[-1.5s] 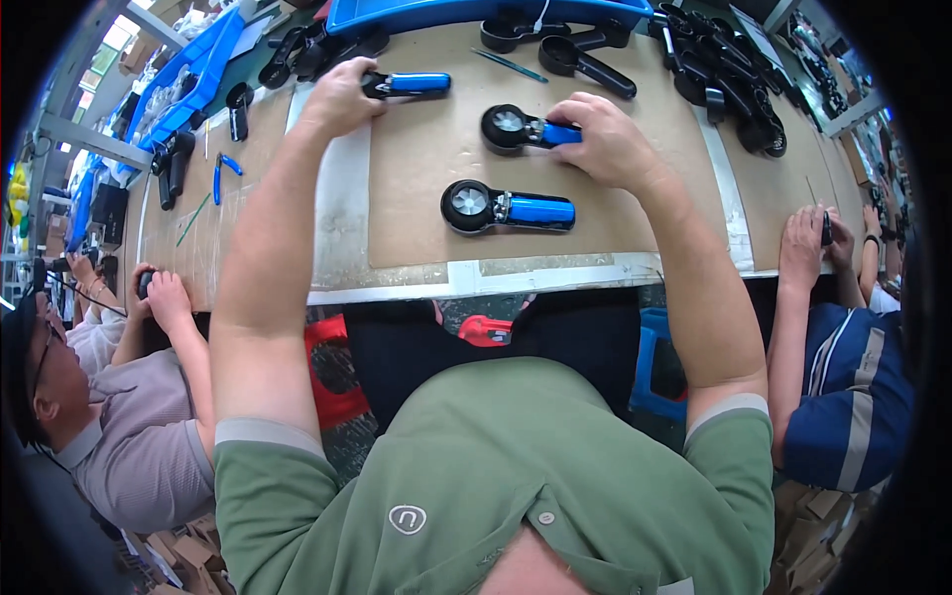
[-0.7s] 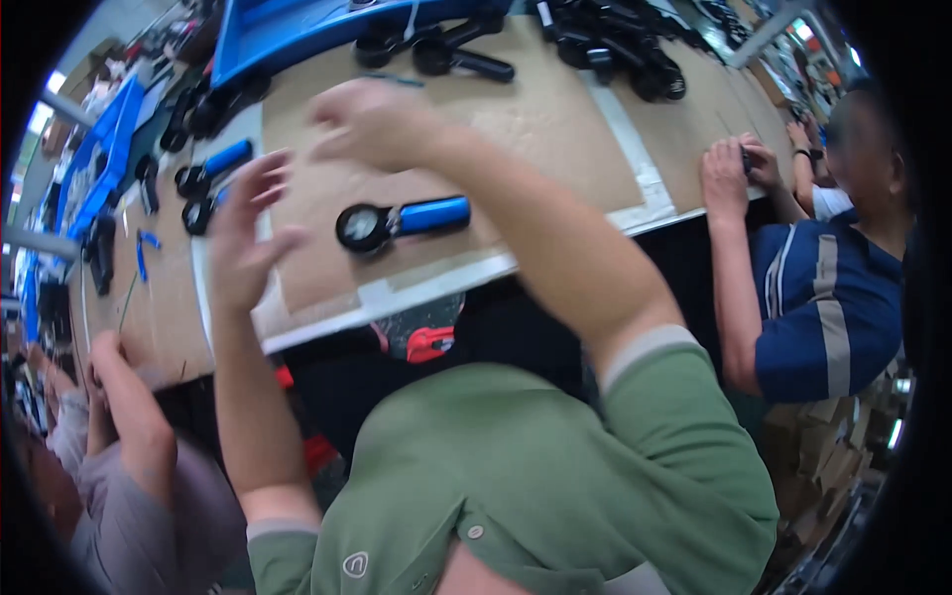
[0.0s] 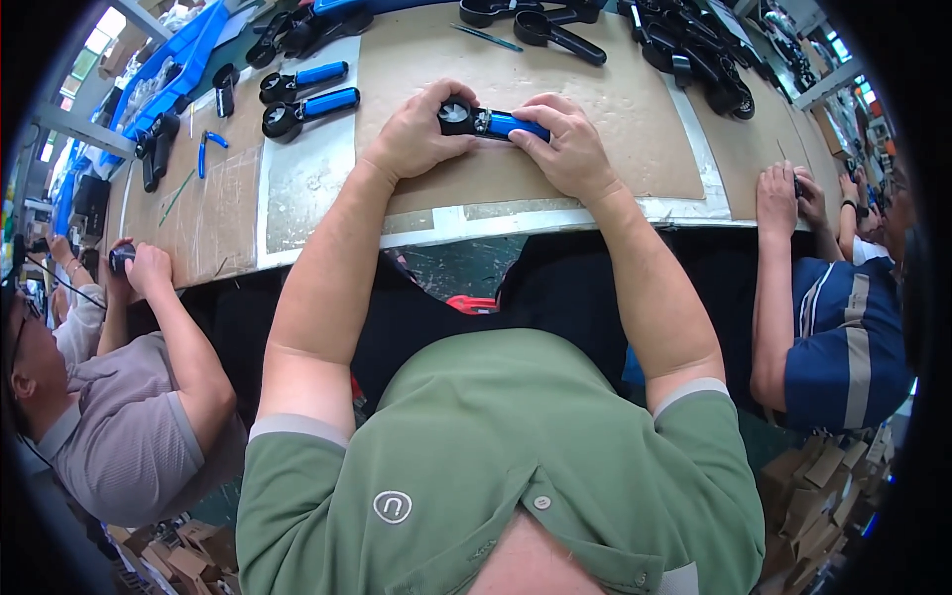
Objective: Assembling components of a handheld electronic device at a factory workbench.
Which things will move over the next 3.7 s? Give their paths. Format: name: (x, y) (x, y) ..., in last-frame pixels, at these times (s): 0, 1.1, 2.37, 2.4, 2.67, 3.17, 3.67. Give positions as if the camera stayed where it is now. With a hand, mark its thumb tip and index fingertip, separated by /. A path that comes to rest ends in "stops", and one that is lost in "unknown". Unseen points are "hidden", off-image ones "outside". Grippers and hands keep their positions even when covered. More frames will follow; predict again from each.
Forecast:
open black fan body with blue battery: (492, 123) (481, 77) (466, 81) (467, 80) (468, 75) stops
left hand: (468, 144)/(469, 102) (453, 63)/(450, 35) (439, 22)/(467, 35) (441, 23)/(466, 34) (465, 51)/(470, 37) (439, 23)/(470, 23) (417, 19)/(465, 25)
right hand: (516, 135)/(514, 120) (485, 103)/(481, 80) (472, 94)/(468, 92) (473, 94)/(467, 92) (477, 90)/(472, 88) stops

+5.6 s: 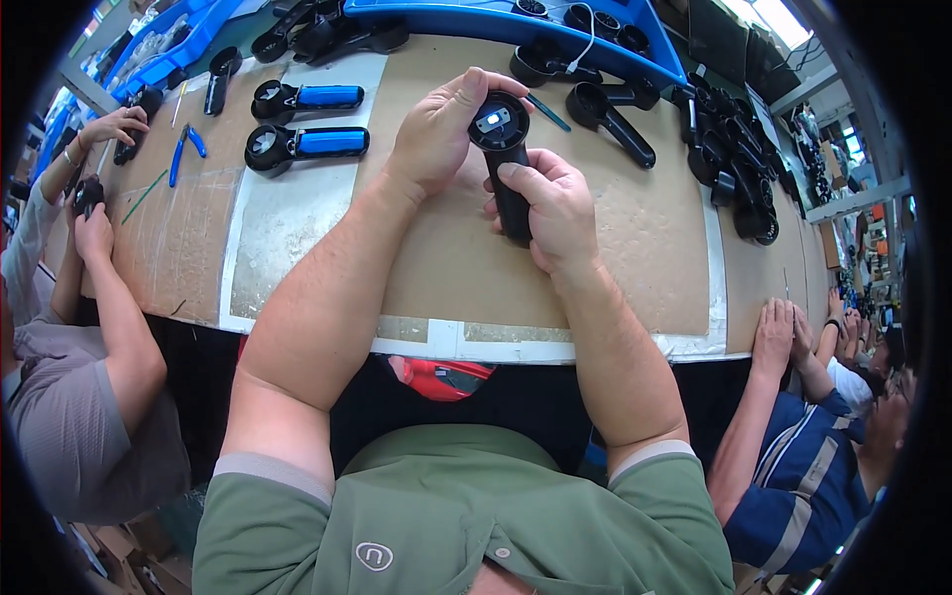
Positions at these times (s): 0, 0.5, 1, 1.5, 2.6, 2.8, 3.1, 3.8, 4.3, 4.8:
open black fan body with blue battery: (507, 161) (512, 153) (499, 198) (497, 213) (491, 216) (492, 225) (494, 226) (487, 220) (488, 218) (494, 231)
left hand: (474, 67)/(523, 91) (492, 85)/(520, 89) (472, 220)/(484, 160) (476, 227)/(486, 188) (463, 233)/(477, 175) (458, 240)/(482, 184) (456, 242)/(480, 185) (456, 237)/(474, 179) (470, 229)/(480, 204) (474, 245)/(482, 217)
right hand: (509, 166)/(504, 164) (513, 176)/(516, 159) (515, 216)/(506, 183) (516, 233)/(501, 205) (516, 242)/(501, 208) unknown

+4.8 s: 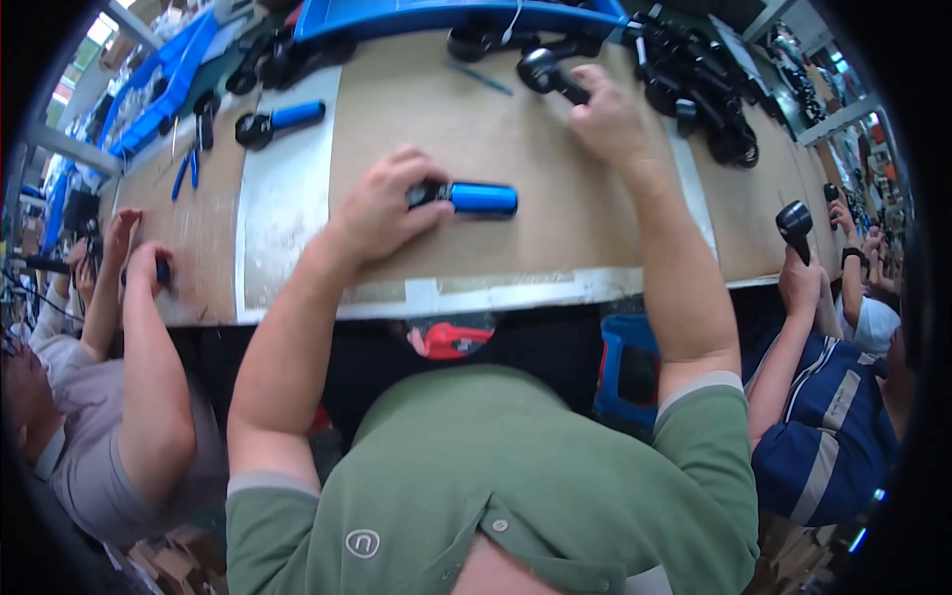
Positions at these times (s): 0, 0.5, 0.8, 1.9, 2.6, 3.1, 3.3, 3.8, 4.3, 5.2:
black fan cover with round grille: (565, 85) (595, 141) (569, 150) (548, 159) (548, 159) (547, 160) (549, 158) (458, 189) (449, 192) (450, 191)
left hand: (441, 212)/(443, 186) (446, 203)/(447, 178) (442, 201)/(443, 176) (449, 198)/(447, 178) (448, 203)/(447, 182) (445, 205)/(445, 168) (443, 219)/(439, 144) (432, 227)/(430, 138) (421, 226)/(425, 149) (424, 207)/(435, 159)
right hand: (579, 106)/(576, 83) (605, 162)/(608, 139) (574, 172)/(572, 146) (512, 213)/(507, 201) (505, 216)/(499, 188) (564, 178)/(557, 144) (565, 176)/(556, 143) (486, 211)/(468, 171) (474, 211)/(459, 172) (459, 212)/(457, 167)

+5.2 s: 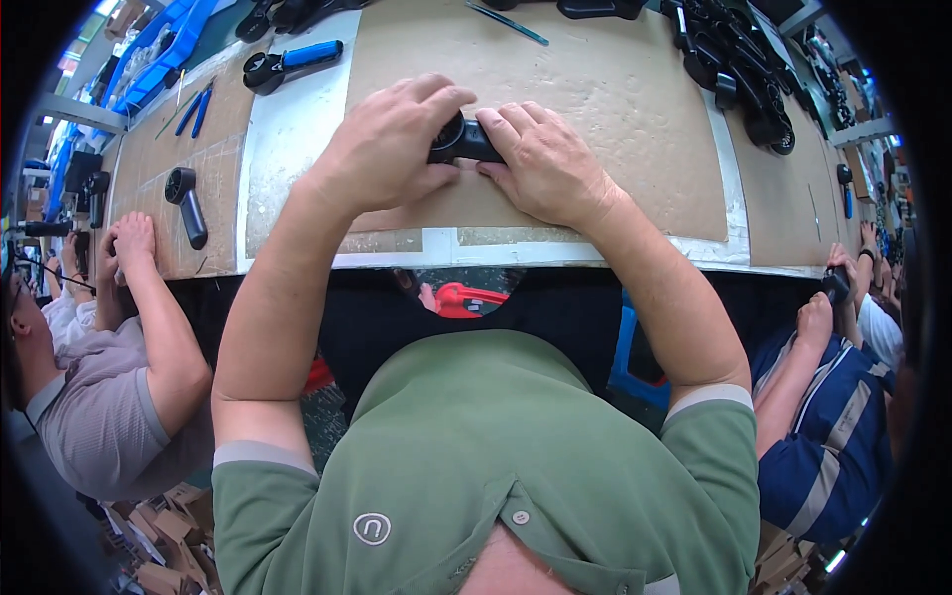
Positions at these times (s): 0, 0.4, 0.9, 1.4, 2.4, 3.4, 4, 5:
open black fan body with blue battery: (473, 146) (471, 147) (466, 144) (467, 143) (471, 140) (471, 119) (486, 106) (492, 110)
black fan cover with round grille: (474, 137) (471, 137) (465, 135) (466, 134) (469, 131) (470, 112) (488, 102) (495, 106)
left hand: (445, 153)/(460, 101) (450, 154)/(467, 108) (447, 152)/(464, 109) (451, 159)/(460, 108) (447, 149)/(452, 112) (452, 133)/(456, 88) (489, 78)/(474, 78) (486, 79)/(477, 79)
right hand: (482, 160)/(483, 113) (481, 161)/(482, 118) (489, 152)/(489, 120) (492, 153)/(494, 125) (510, 147)/(506, 131) (517, 137)/(507, 127) (512, 136)/(506, 118) (516, 145)/(528, 128)

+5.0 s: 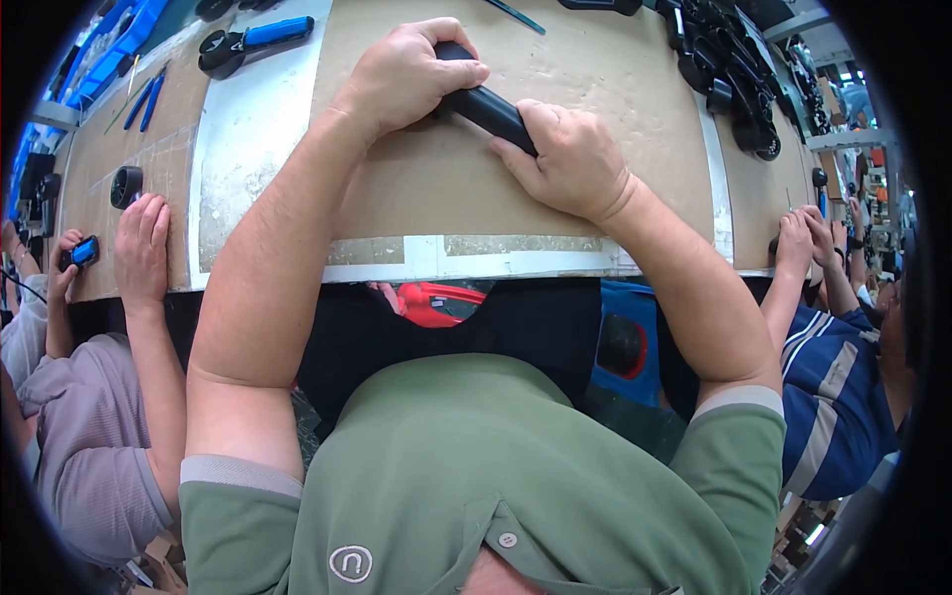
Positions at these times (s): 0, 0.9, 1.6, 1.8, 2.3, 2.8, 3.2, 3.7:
open black fan body with blue battery: (480, 106) (486, 113) (469, 122) (472, 123) (501, 153) (506, 151) (493, 124) (491, 178)
black fan cover with round grille: (485, 101) (486, 106) (464, 125) (467, 127) (495, 156) (500, 154) (472, 124) (483, 177)
left hand: (478, 72)/(465, 71) (457, 28)/(471, 41) (433, 17)/(464, 57) (432, 16)/(465, 55) (492, 7)/(522, 74) (537, 46)/(543, 83) (440, 47)/(490, 72) (464, 150)/(493, 139)
right hand: (504, 145)/(518, 127) (490, 145)/(492, 144) (482, 164)/(500, 152) (478, 158)/(504, 140) (468, 67)/(450, 106) (477, 96)/(457, 92) (490, 149)/(510, 70) (520, 182)/(502, 179)

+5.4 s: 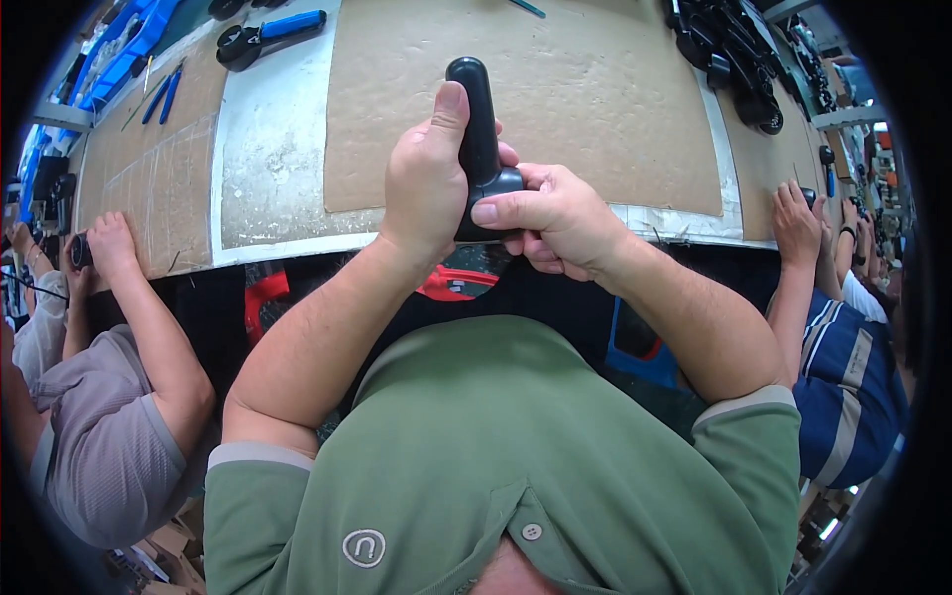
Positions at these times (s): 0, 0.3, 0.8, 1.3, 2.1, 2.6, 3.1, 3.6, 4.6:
open black fan body with blue battery: (479, 156) (482, 150) (503, 138) (479, 136) (478, 128) (489, 111) (477, 113) (476, 103) (480, 124)
black fan cover with round grille: (473, 156) (475, 150) (497, 133) (479, 133) (478, 126) (477, 117) (474, 117) (471, 106) (475, 124)
left hand: (452, 85)/(496, 129) (447, 78)/(496, 118) (510, 174)/(495, 119) (469, 95)/(467, 88) (432, 57)/(461, 91) (410, 75)/(453, 69) (419, 39)/(460, 44) (441, 19)/(471, 33) (455, 17)/(499, 60)
right hand: (481, 205)/(491, 211) (474, 185)/(481, 199) (513, 142)/(500, 157) (477, 154)/(487, 129) (470, 146)/(480, 124) (482, 150)/(495, 109) (487, 142)/(489, 86) (494, 93)/(503, 74) (471, 88)/(476, 85)

